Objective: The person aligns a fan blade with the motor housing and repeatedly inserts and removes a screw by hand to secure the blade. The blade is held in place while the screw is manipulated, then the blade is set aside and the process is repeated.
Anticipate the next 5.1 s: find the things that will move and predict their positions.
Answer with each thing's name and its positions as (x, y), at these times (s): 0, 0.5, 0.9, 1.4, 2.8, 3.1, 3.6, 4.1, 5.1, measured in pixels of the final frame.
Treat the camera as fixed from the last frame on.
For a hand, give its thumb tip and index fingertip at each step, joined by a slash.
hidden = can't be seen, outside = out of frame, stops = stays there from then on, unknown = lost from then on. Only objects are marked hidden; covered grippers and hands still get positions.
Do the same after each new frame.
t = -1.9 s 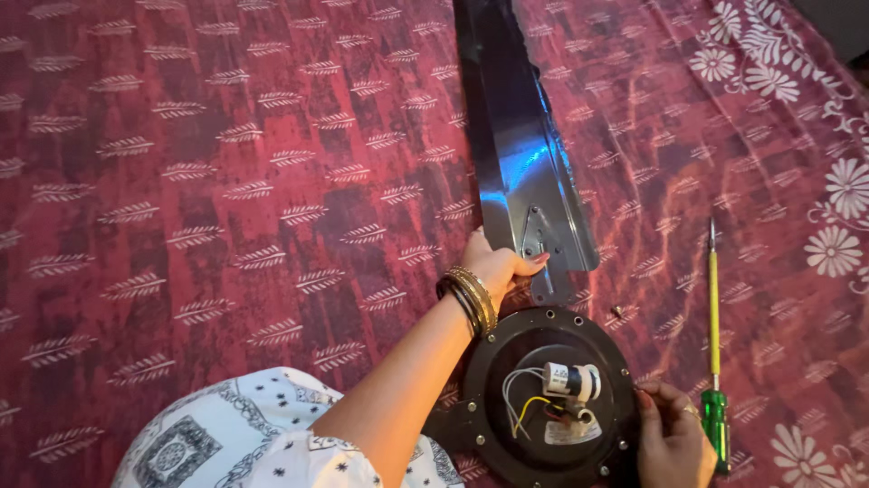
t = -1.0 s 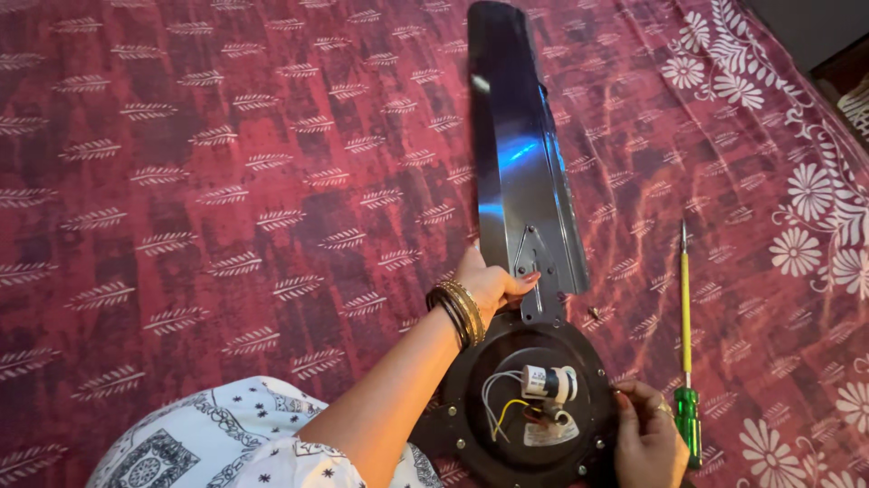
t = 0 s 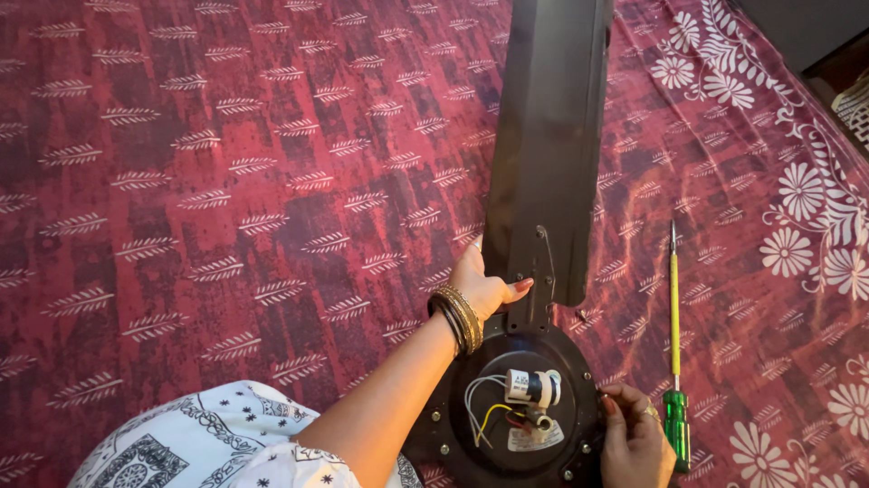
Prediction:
dark brown fan blade: (550, 146) (549, 147) (546, 148) (542, 148) (487, 159) (479, 170) (476, 196) (478, 208) (478, 208)
small metal screw: (600, 392) (605, 368) (558, 329) (546, 326) (591, 361) hidden hidden hidden hidden
left hand: (521, 289)/(508, 226) (521, 285)/(506, 224) (531, 292)/(515, 231) (533, 289)/(505, 226) (502, 272)/(492, 243) (482, 291)/(470, 248) (444, 317)/(424, 304) (465, 435)/(412, 337) (467, 386)/(412, 342)
right hand: (608, 401)/(608, 390) (614, 388)/(619, 372) (571, 344)/(577, 323) (558, 334)/(559, 316) (608, 372)/(601, 360) (634, 434)/(626, 416) (636, 465)/(628, 448) outside/(641, 472) (630, 487)/(624, 470)

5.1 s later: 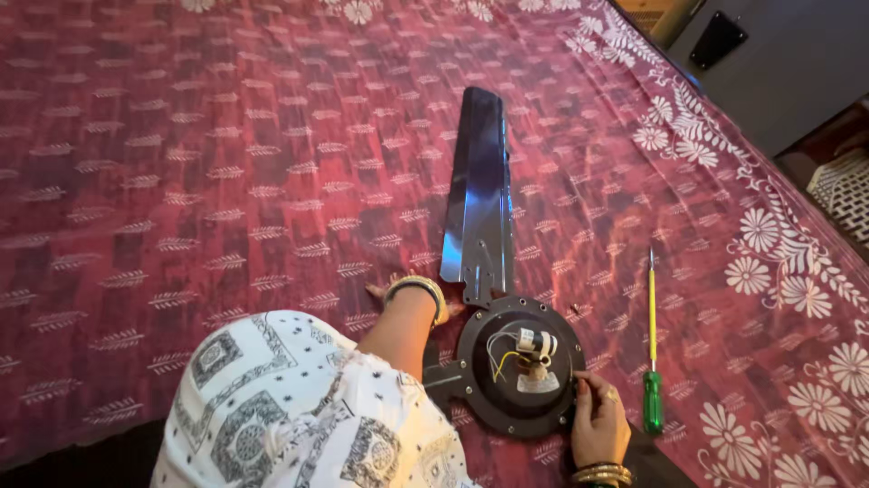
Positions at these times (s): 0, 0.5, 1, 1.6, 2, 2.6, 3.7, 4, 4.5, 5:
dark brown fan blade: (479, 192) (479, 192) (479, 192) (478, 191) (479, 184) (476, 187) (478, 185) (479, 190) (476, 187) (533, 161)
small metal screw: hidden hidden (578, 363) (572, 364) hidden hidden (571, 327) (572, 326) (573, 325) (559, 307)
left hand: (472, 310)/(436, 294) (438, 312)/(430, 294) (414, 265)/(406, 270) (450, 256)/(450, 263) (457, 259)/(452, 259) (473, 271)/(459, 254) (473, 273)/(460, 248) (464, 264)/(460, 263) (475, 267)/(472, 250) (521, 265)/(517, 234)
right hand: (584, 384)/(582, 377) (589, 389)/(589, 381) (592, 375)/(588, 365) (579, 375)/(584, 364) (604, 352)/(600, 338) (633, 279)/(635, 270) (578, 332)/(572, 322) (581, 332)/(575, 322) (577, 332)/(570, 322) (562, 310)/(562, 300)

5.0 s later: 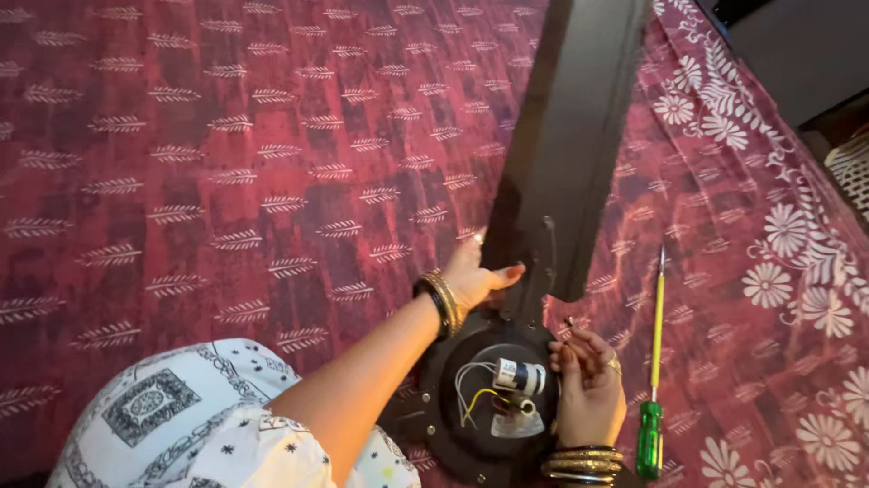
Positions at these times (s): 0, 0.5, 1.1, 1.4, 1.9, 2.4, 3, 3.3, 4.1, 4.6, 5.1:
dark brown fan blade: (563, 142) (553, 149) (557, 150) (553, 150) (549, 144) (559, 148) (546, 156) (550, 160) (552, 158) (548, 159) (553, 153)
small metal screw: (565, 340) hidden hidden hidden hidden (569, 330) hidden hidden hidden hidden (589, 329)
left hand: (521, 274)/(520, 232) (524, 267)/(523, 224) (521, 265)/(517, 213) (519, 265)/(515, 219) (520, 261)/(513, 219) (525, 266)/(523, 226) stops
right hand: (569, 346)/(571, 332) (570, 355)/(552, 318) (570, 357)/(547, 319) (572, 357)/(549, 320) (573, 355)/(550, 314) (574, 336)/(573, 318) (573, 365)/(555, 320) (569, 370)/(546, 322) (569, 367)/(547, 317) (585, 344)/(578, 307) (601, 337)/(603, 324)

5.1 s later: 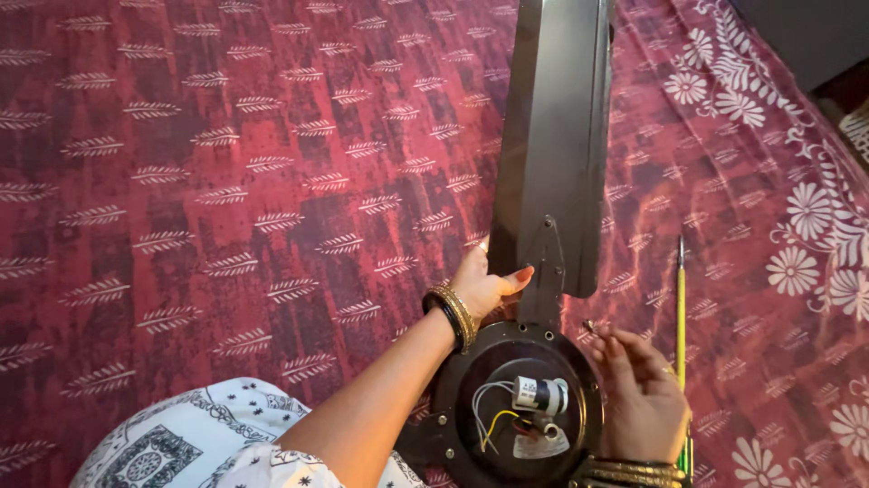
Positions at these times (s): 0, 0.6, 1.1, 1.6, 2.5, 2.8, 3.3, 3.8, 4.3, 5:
dark brown fan blade: (554, 149) (562, 151) (560, 153) (550, 152) (555, 153) (559, 149) (561, 152) (569, 161) stops
small metal screw: (603, 336) hidden hidden hidden hidden hidden (581, 341) (550, 340) stops
right hand: (616, 345)/(618, 331) (572, 376)/(555, 342) (572, 378)/(550, 341) (570, 380)/(551, 344) (570, 369)/(552, 343) (581, 375)/(576, 338) (584, 353)/(589, 341) (566, 347)/(570, 332) (565, 347)/(565, 330) (560, 345)/(561, 330)

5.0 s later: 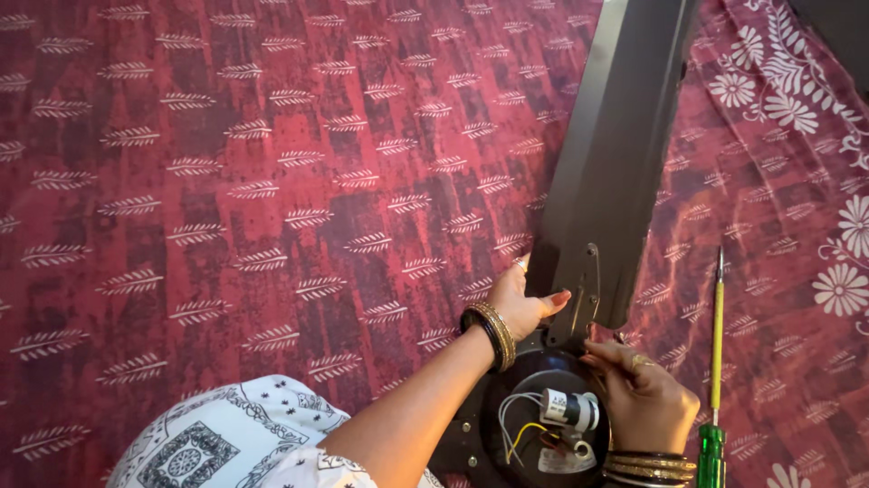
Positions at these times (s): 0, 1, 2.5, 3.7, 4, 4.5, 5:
dark brown fan blade: (614, 168) (620, 174) (607, 176) (603, 176) (605, 175) (591, 153) (640, 162)
small metal screw: (582, 351) (582, 351) (575, 347) (582, 352) (577, 343) (592, 320) (603, 338)
left hand: (570, 298)/(557, 252) (575, 303)/(565, 265) (574, 301)/(561, 261) (574, 302)/(560, 260) (577, 297)/(548, 255) (582, 272)/(569, 233) (587, 294)/(574, 251)
right hand: (600, 355)/(601, 340) (586, 360)/(588, 343) (588, 351)/(593, 336) (592, 359)/(593, 339) (584, 360)/(586, 334) (606, 326)/(611, 314) (624, 348)/(624, 330)

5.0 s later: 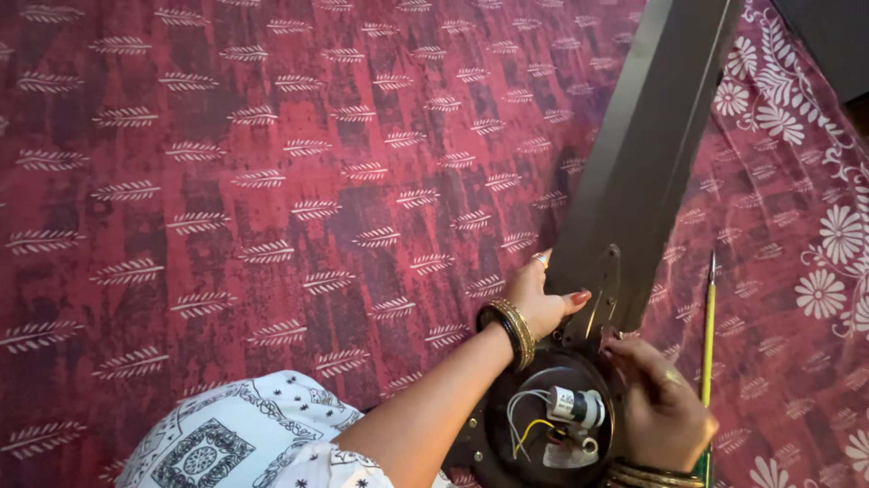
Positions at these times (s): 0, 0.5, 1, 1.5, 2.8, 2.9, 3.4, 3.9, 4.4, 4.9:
dark brown fan blade: (645, 169) (585, 162) (587, 165) (587, 167) (611, 177) (614, 179) (607, 179) (608, 175) (606, 176) (598, 179)
small metal screw: (606, 346) hidden hidden hidden (592, 347) (593, 347) (582, 343) stops
left hand: (586, 299)/(574, 255) (570, 279)/(558, 238) (568, 279)/(563, 241) (568, 284)/(558, 247) (573, 296)/(563, 255) (577, 297)/(568, 250) (574, 297)/(563, 259) (575, 296)/(565, 257) (576, 298)/(565, 258) (573, 298)/(557, 254)
right hand: (625, 357)/(627, 339) (614, 378)/(604, 336) (600, 378)/(590, 341) (640, 376)/(640, 340) (602, 348)/(606, 325) (605, 348)/(609, 327) (584, 356)/(593, 331) (585, 347)/(592, 333) (588, 350)/(597, 312) (596, 347)/(596, 329)

